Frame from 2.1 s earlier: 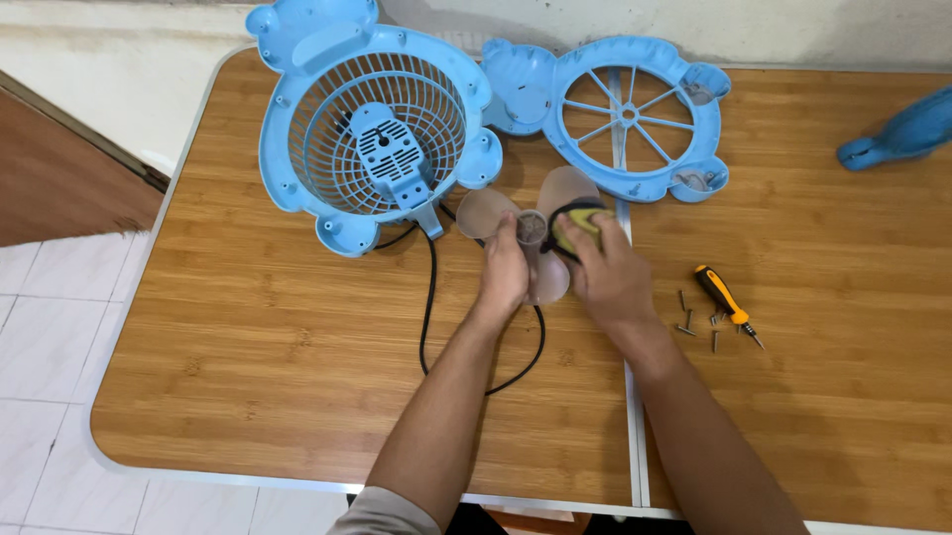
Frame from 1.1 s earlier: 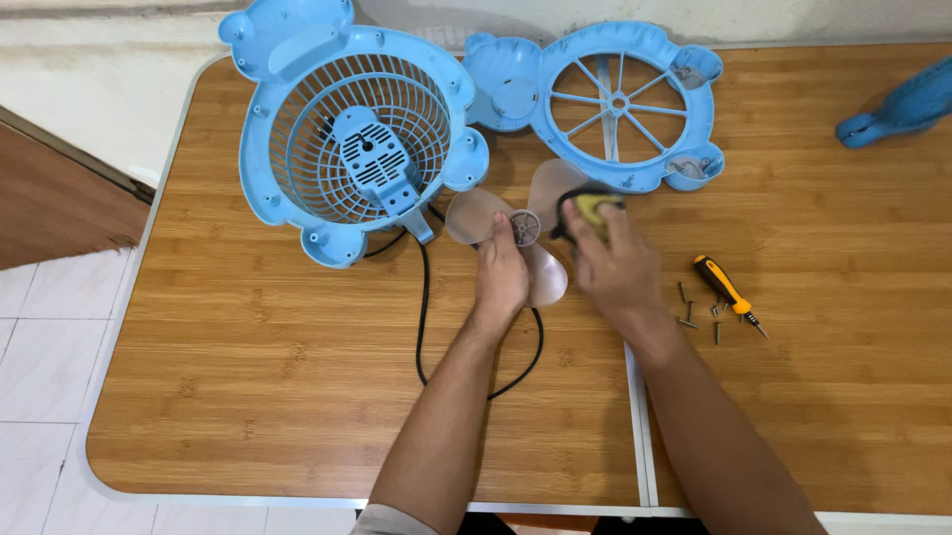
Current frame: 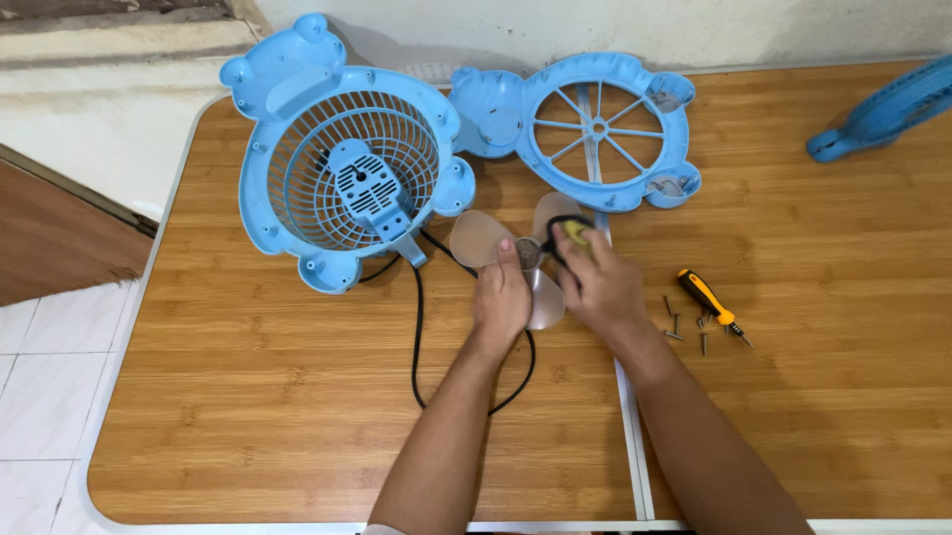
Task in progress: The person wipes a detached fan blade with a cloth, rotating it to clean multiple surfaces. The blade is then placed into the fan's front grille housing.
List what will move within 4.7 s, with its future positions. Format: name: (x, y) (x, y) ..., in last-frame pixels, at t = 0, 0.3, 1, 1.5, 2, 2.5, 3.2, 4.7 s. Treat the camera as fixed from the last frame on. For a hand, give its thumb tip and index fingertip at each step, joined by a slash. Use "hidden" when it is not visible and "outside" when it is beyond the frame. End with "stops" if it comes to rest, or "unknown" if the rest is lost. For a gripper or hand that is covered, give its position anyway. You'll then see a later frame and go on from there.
translucent three-blade fan propeller: (525, 253) (538, 258) (553, 269) (554, 269) (542, 264) (537, 263) stops
gray and yellow-green cloth: (571, 235) (593, 221) (598, 230) (583, 240) (566, 241) (563, 242) (569, 249) (576, 246)
left hand: (505, 242)/(530, 261) (519, 246)/(527, 257) (543, 257)/(541, 274) (545, 256)/(539, 261) (531, 246)/(531, 253) (526, 245)/(532, 258) stops
right hand: (563, 263)/(558, 225) (587, 245)/(585, 214) (585, 234)/(592, 214) (576, 258)/(573, 231) (563, 251)/(556, 233) (557, 252)/(556, 233) (563, 252)/(561, 235) (571, 247)/(572, 230)

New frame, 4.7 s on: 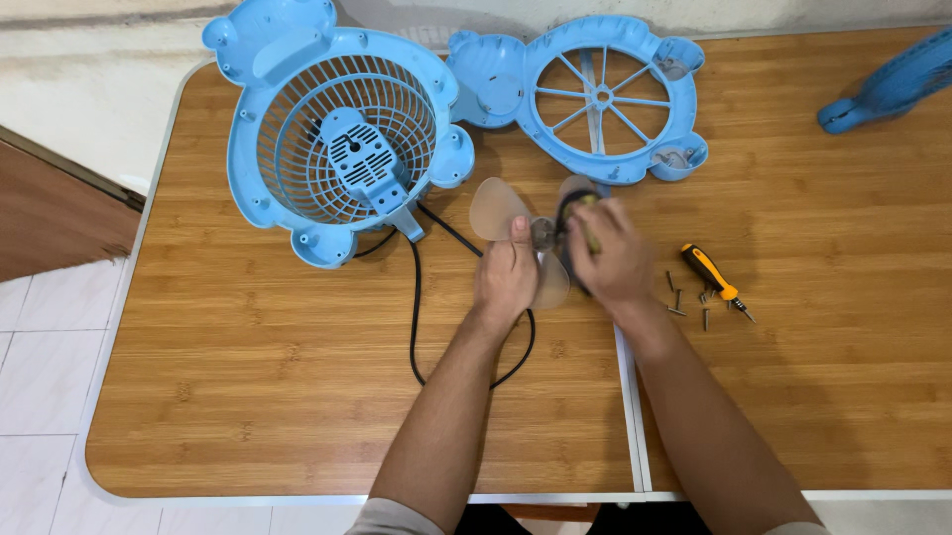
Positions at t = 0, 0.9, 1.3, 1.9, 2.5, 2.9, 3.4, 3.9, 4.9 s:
translucent three-blade fan propeller: (540, 233) (551, 237) (540, 236) (573, 288) (581, 231) (567, 222) (545, 225) (554, 229) (564, 236)
gray and yellow-green cloth: (579, 223) (604, 211) (577, 224) (641, 212) (646, 197) (636, 199) (577, 221) (600, 215) (613, 207)
left hand: (522, 217)/(535, 250) (531, 222)/(537, 238) (520, 219)/(535, 240) (580, 273)/(546, 297) (554, 230)/(528, 197) (553, 226)/(557, 214) (535, 222)/(550, 224) (548, 225)/(549, 208) (557, 233)/(553, 225)
right hand: (573, 224)/(575, 206) (600, 201)/(602, 184) (571, 222)/(574, 209) (647, 195)/(652, 168) (631, 191)/(639, 170) (619, 196)/(626, 177) (580, 230)/(582, 198) (591, 216)/(596, 191) (609, 200)/(618, 179)

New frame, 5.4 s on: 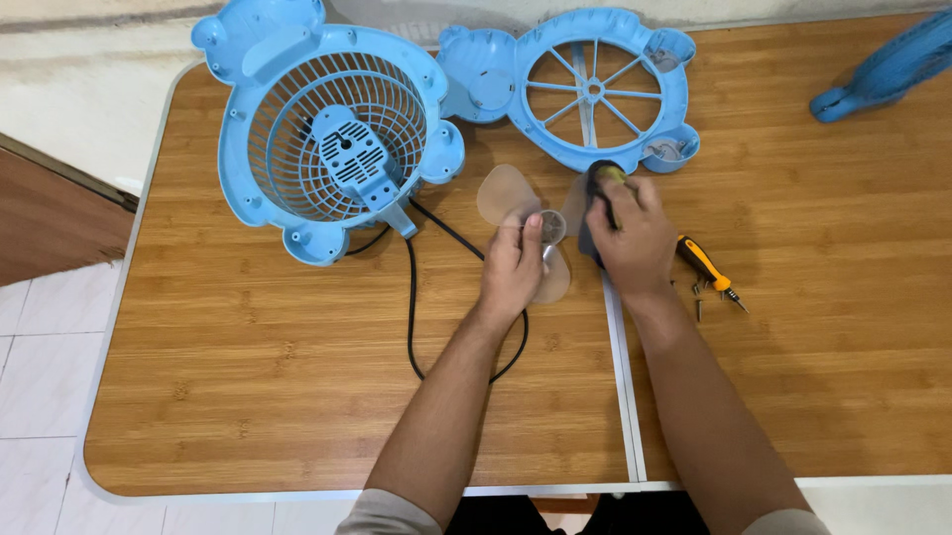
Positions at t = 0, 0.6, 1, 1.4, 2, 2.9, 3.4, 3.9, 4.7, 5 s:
translucent three-blade fan propeller: (549, 227) (528, 220) (521, 215) (519, 215) (531, 219) (549, 234) (552, 235) (550, 237) (556, 237) (545, 234)
gray and yellow-green cloth: (601, 201) (581, 205) (596, 207) (559, 219) (575, 215) (580, 222) (581, 220) (583, 221) (613, 207) (576, 221)
left hand: (538, 220)/(541, 212) (510, 213)/(525, 212) (501, 211)/(521, 217) (503, 210)/(518, 214) (515, 212)/(523, 210) (542, 224)/(539, 222) (543, 225)/(537, 218) (544, 224)/(539, 218) (544, 228)/(542, 219) (536, 223)/(535, 224)
right hand: (593, 204)/(601, 181) (569, 224)/(576, 201) (586, 220)/(591, 199) (553, 244)/(554, 222) (568, 224)/(572, 206) (574, 227)/(580, 206) (574, 224)/(581, 207) (575, 221)/(584, 202) (602, 194)/(616, 180) (568, 225)/(579, 206)

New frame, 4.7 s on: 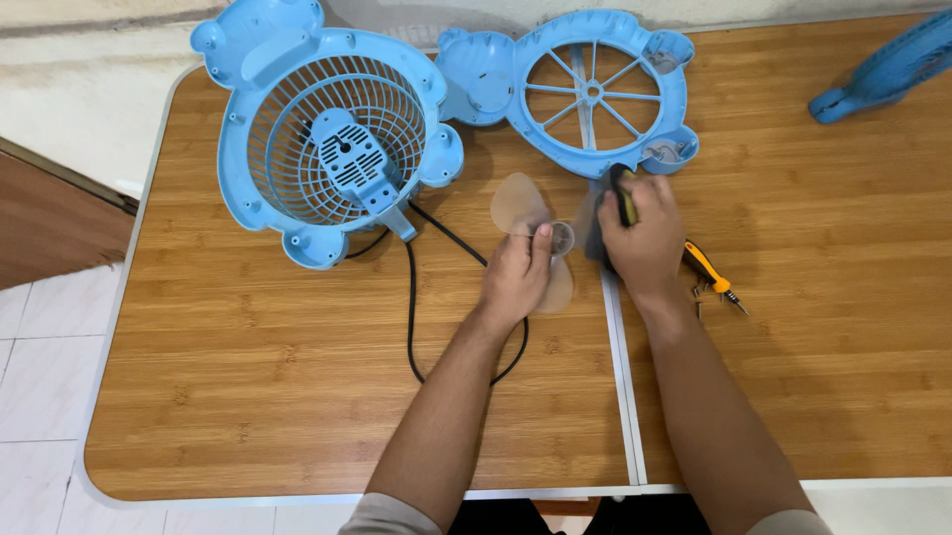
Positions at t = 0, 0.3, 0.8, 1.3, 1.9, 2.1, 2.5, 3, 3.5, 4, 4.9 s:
translucent three-blade fan propeller: (558, 238) (546, 235) (549, 240) (552, 239) (546, 236) (550, 235) (546, 239) (586, 242) (586, 298) (567, 318) (535, 320)
gray and yellow-green cloth: (614, 208) (578, 222) (576, 227) (593, 219) (582, 220) (595, 215) (576, 227) (671, 203) (664, 319) (627, 350) (575, 307)
left hand: (545, 229)/(544, 220) (537, 224)/(536, 225) (541, 228)/(539, 230) (544, 230)/(539, 232) (538, 225)/(537, 222) (538, 226)/(539, 217) (537, 226)/(538, 226) (579, 267)/(572, 224) (567, 341)/(583, 317) (577, 354)/(544, 312) (541, 322)/(532, 304)
right hand: (603, 195)/(617, 181) (569, 226)/(581, 207) (570, 230)/(579, 213) (582, 217)/(593, 201) (571, 223)/(582, 205) (585, 213)/(595, 195) (567, 230)/(577, 212) (674, 177)/(686, 171) (648, 307)/(665, 276) (610, 340)/(610, 315) (572, 321)/(575, 287)

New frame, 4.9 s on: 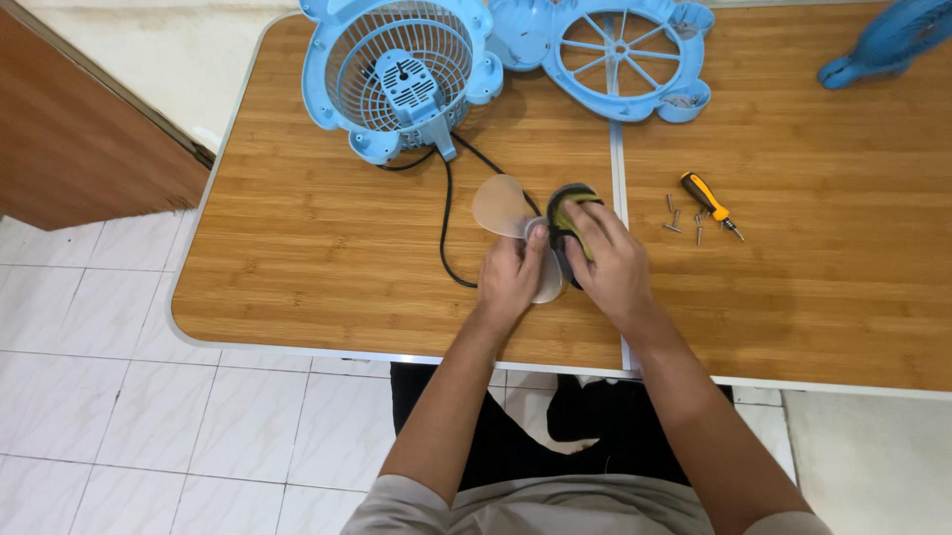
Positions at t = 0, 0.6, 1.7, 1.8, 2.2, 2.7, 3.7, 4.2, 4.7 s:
translucent three-blade fan propeller: (538, 232) (531, 229) (527, 228) (531, 231) (537, 234) (539, 234) (538, 232) (528, 229) (514, 222)
gray and yellow-green cloth: (573, 220) (566, 215) (579, 223) (595, 221) (565, 235) (569, 233) (569, 227) (564, 237) (601, 234)
left hand: (542, 227)/(537, 222) (518, 222)/(530, 232) (514, 221)/(531, 239) (518, 225)/(531, 228) (528, 230)/(528, 222) (534, 233)/(533, 221) (529, 229)/(535, 216) (519, 224)/(528, 218) (503, 219)/(516, 210)
right hand: (570, 235)/(572, 199) (566, 230)/(567, 206) (574, 231)/(580, 210) (589, 221)/(598, 202) (562, 240)/(568, 216) (565, 242)/(570, 218) (569, 236)/(571, 207) (564, 236)/(565, 210) (608, 226)/(613, 203)

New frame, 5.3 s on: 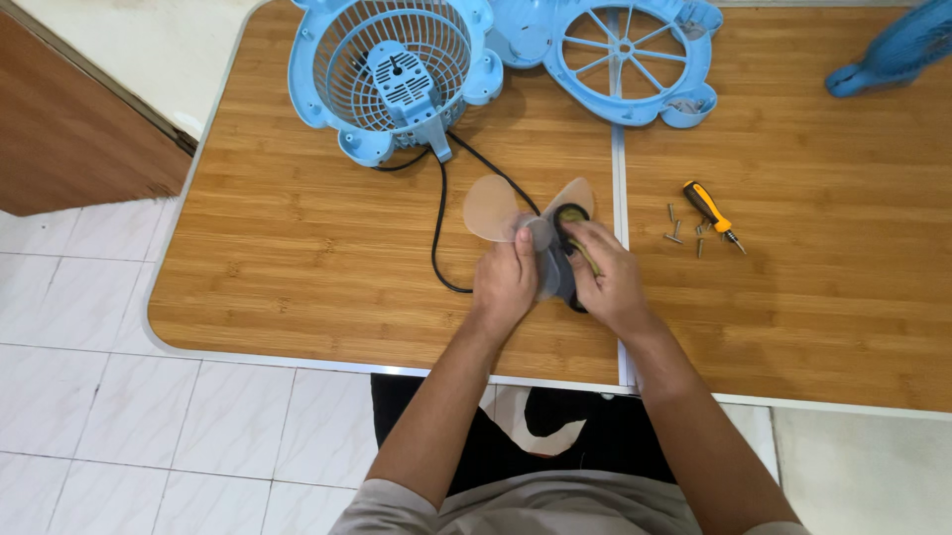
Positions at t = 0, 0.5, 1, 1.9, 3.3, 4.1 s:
translucent three-blade fan propeller: (535, 233) (561, 258) (584, 195) (544, 217) (541, 216) (555, 223)
gray and yellow-green cloth: (570, 247) (646, 223) (638, 227) (623, 194) (576, 192) (612, 176)
left hand: (526, 232)/(527, 216) (557, 252)/(548, 241) (545, 250)/(501, 209) (533, 201)/(543, 207) (533, 206)/(543, 210) (545, 211)/(548, 218)
right hand: (573, 252)/(563, 226) (634, 226)/(649, 203) (626, 218)/(633, 200) (603, 222)/(623, 181) (576, 216)/(570, 194) (604, 192)/(608, 160)

